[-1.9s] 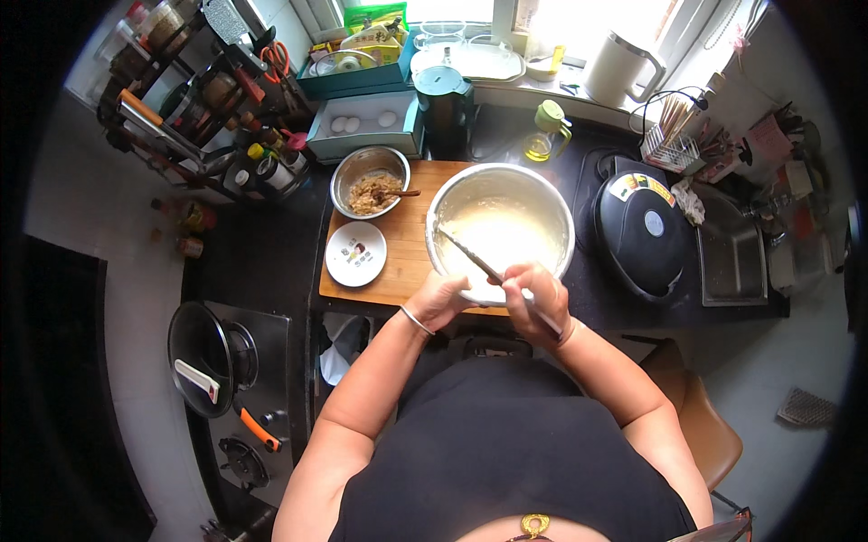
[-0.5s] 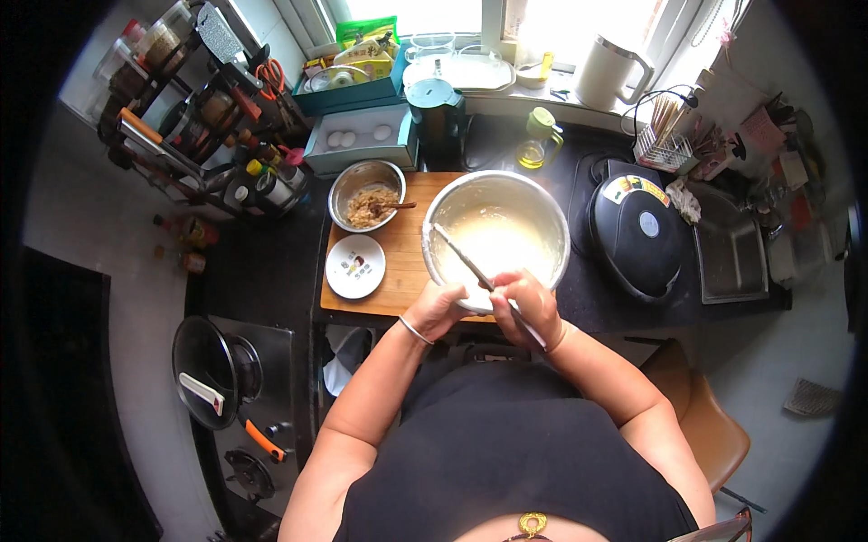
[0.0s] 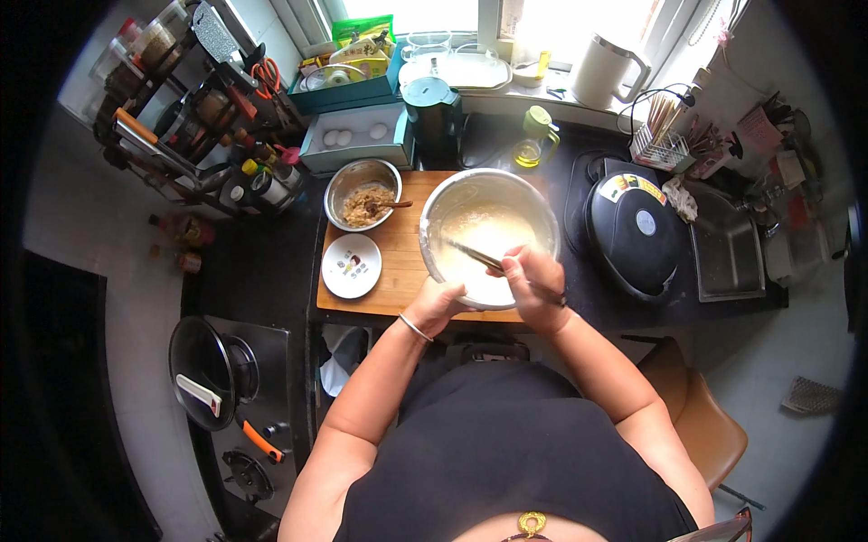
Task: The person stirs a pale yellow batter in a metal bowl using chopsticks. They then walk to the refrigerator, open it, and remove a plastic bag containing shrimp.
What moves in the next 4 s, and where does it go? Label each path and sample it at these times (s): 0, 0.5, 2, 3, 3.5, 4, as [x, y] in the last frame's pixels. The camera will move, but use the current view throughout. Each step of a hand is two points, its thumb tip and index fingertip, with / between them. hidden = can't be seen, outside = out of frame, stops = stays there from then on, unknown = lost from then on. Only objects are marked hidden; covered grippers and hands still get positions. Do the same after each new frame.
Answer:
pair of dark chopsticks: [502, 268] [538, 230] [525, 223] [560, 208] [566, 217] [541, 241]
right hand: [510, 263]/[511, 267] [536, 223]/[536, 232] [523, 219]/[520, 228] [558, 195]/[550, 201] [562, 199]/[556, 208] [534, 230]/[530, 240]

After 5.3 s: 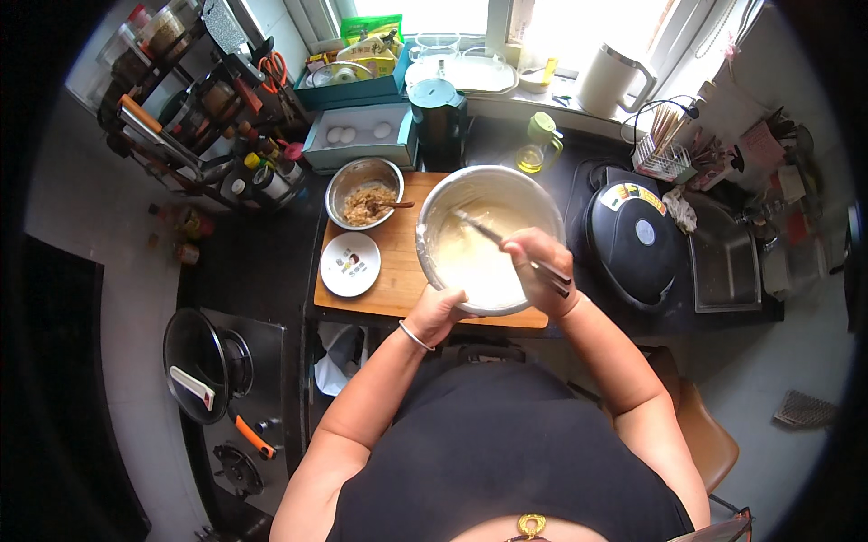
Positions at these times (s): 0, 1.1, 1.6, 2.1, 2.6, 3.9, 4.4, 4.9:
large metal bowl of batter: [490, 240] [487, 242] [480, 235] [470, 230] [474, 232] [470, 232] [479, 233] [490, 234]
pair of dark chopsticks: [510, 249] [506, 252] [515, 244] [513, 232] [479, 290] [525, 251] [521, 229] [507, 240]
left hand: [470, 294]/[473, 269] [464, 294]/[471, 270] [464, 286]/[468, 263] [458, 277]/[465, 257] [460, 278]/[468, 258] [459, 277]/[466, 254] [465, 279]/[471, 256] [475, 280]/[481, 260]
right hand: [512, 248]/[514, 247] [503, 254]/[502, 253] [512, 244]/[514, 240] [510, 237]/[511, 232] [476, 295]/[478, 290] [513, 241]/[515, 242] [517, 221]/[524, 222] [502, 238]/[514, 241]

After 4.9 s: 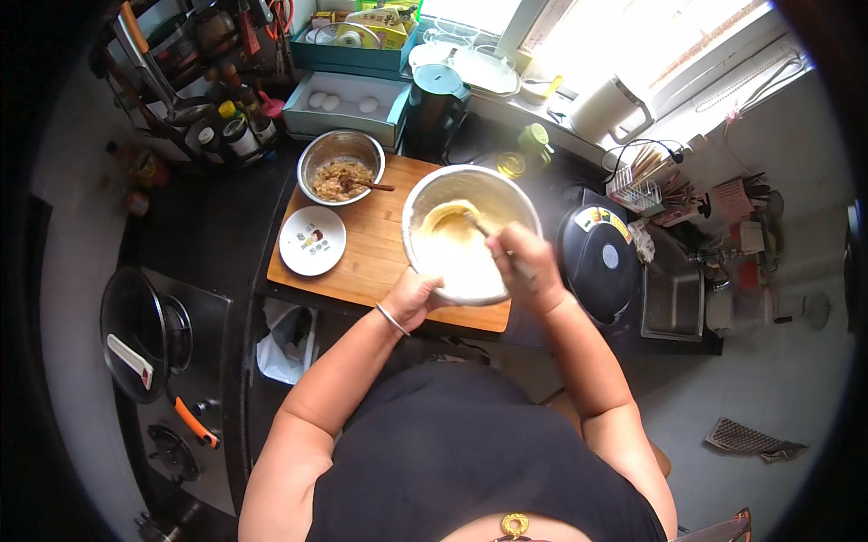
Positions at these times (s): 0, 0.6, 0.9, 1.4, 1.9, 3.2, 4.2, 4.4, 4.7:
large metal bowl of batter: [472, 234] [460, 233] [461, 230] [450, 233] [463, 235] [459, 243] [521, 326] [491, 362] [457, 397]
pair of dark chopsticks: [498, 245] [521, 253] [541, 249] [565, 223] [533, 228] [539, 255] [586, 371] [557, 408] [535, 422]
left hand: [451, 279]/[456, 259] [444, 272]/[449, 253] [441, 275]/[448, 255] [420, 277]/[428, 261] [441, 279]/[449, 259] [437, 288]/[445, 269] [498, 375]/[497, 354] [474, 415]/[470, 387] [459, 446]/[452, 427]
right hand: [494, 242]/[506, 248] [513, 242]/[517, 244] [532, 239]/[535, 247] [562, 210]/[567, 223] [534, 219]/[531, 221] [541, 238]/[535, 245] [589, 383]/[586, 370] [561, 414]/[560, 407] [538, 426]/[535, 420]

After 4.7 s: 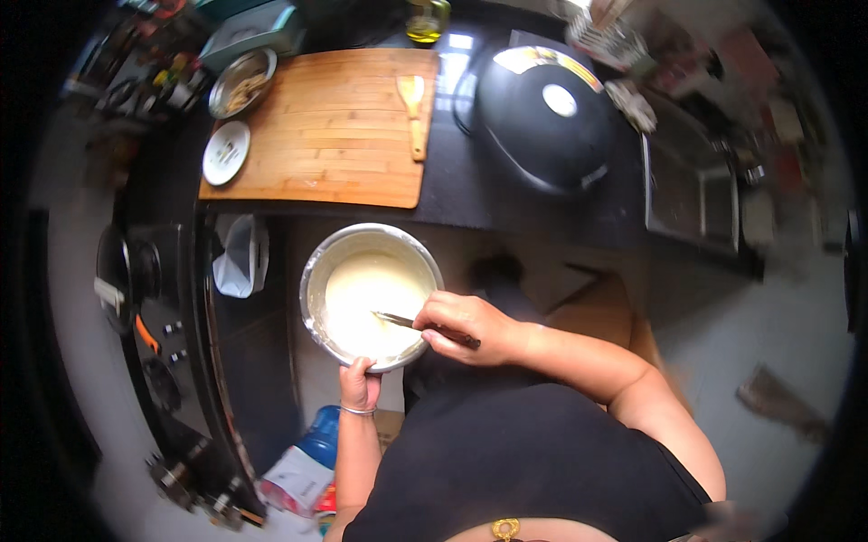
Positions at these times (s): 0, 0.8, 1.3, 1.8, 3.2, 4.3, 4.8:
large metal bowl of batter: [372, 297] [450, 308] [507, 335] [544, 359] [548, 370] [541, 371] [540, 371]
pair of dark chopsticks: [426, 329] [476, 324] [558, 338] [581, 376] [588, 387] [578, 380] [576, 385]
left hand: [370, 359]/[368, 334] [475, 345]/[459, 334] [512, 366]/[501, 350] [532, 401]/[525, 375] [536, 407]/[529, 385] [542, 399]/[529, 384] unknown
right hand: [431, 337]/[426, 327] [482, 323]/[479, 322] [561, 330]/[559, 330] [584, 372]/[586, 368] [590, 383]/[593, 382] [579, 379]/[583, 378] [579, 382]/[584, 382]

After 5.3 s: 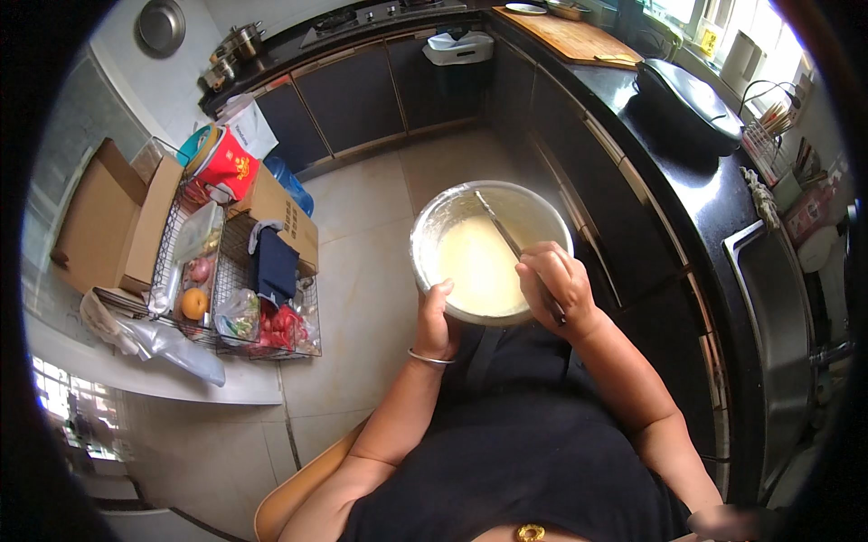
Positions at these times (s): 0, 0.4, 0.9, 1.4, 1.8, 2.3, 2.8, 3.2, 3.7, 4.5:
large metal bowl of batter: [491, 252] [484, 250] [485, 249] [476, 246] [480, 248] [468, 243] [465, 242] [476, 244] [472, 246] [464, 248]
pair of dark chopsticks: [521, 256] [531, 259] [496, 285] [501, 257] [511, 251] [540, 261] [537, 253] [539, 176] [570, 211] [573, 194]
left hand: [444, 281]/[456, 262] [436, 280]/[448, 264] [436, 281]/[452, 263] [428, 280]/[444, 262] [436, 285]/[445, 265] [432, 287]/[430, 263] [428, 283]/[432, 261] [423, 275]/[435, 257] [424, 276]/[428, 253] [414, 270]/[425, 248]
right hand: [525, 267]/[531, 267] [539, 261]/[546, 258] [500, 297]/[513, 294] [495, 276]/[512, 272] [510, 263]/[526, 261] [534, 264]/[548, 266] [532, 252]/[552, 253] [549, 143]/[551, 150] [569, 165]/[580, 180] [571, 158]/[577, 164]

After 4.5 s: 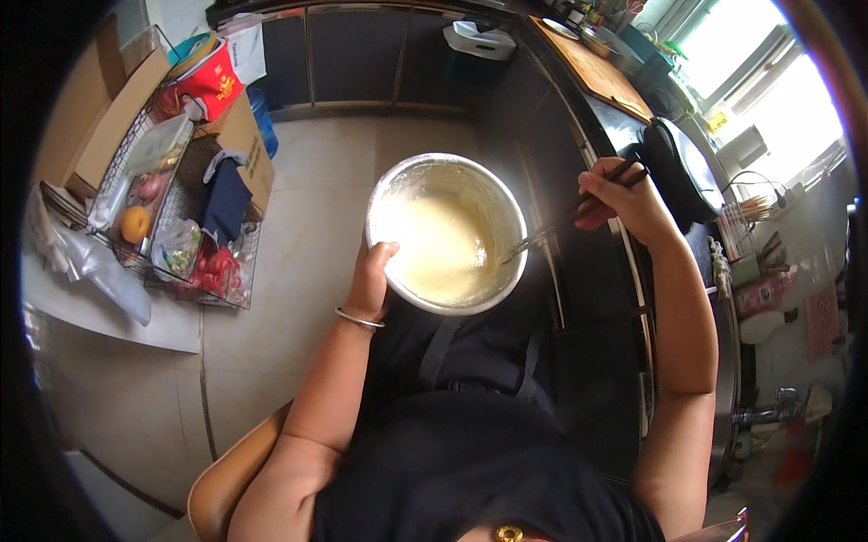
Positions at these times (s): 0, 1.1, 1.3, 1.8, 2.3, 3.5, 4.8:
large metal bowl of batter: [446, 233] [463, 240] [468, 236] [463, 231] [468, 237] [442, 221] [446, 227]
pair of dark chopsticks: [574, 214] [577, 198] [544, 211] [501, 239] [488, 250] [509, 219] [505, 237]
left hand: [391, 242]/[404, 222] [406, 247]/[422, 231] [405, 244]/[425, 231] [386, 229]/[418, 221] [393, 230]/[423, 224] [383, 237]/[394, 222] [387, 241]/[403, 227]
right hand: [584, 182]/[585, 189] [575, 173]/[574, 184] [556, 207]/[557, 209] [502, 246]/[511, 244] [493, 263]/[503, 261] [519, 216]/[515, 217] [527, 210]/[517, 220]

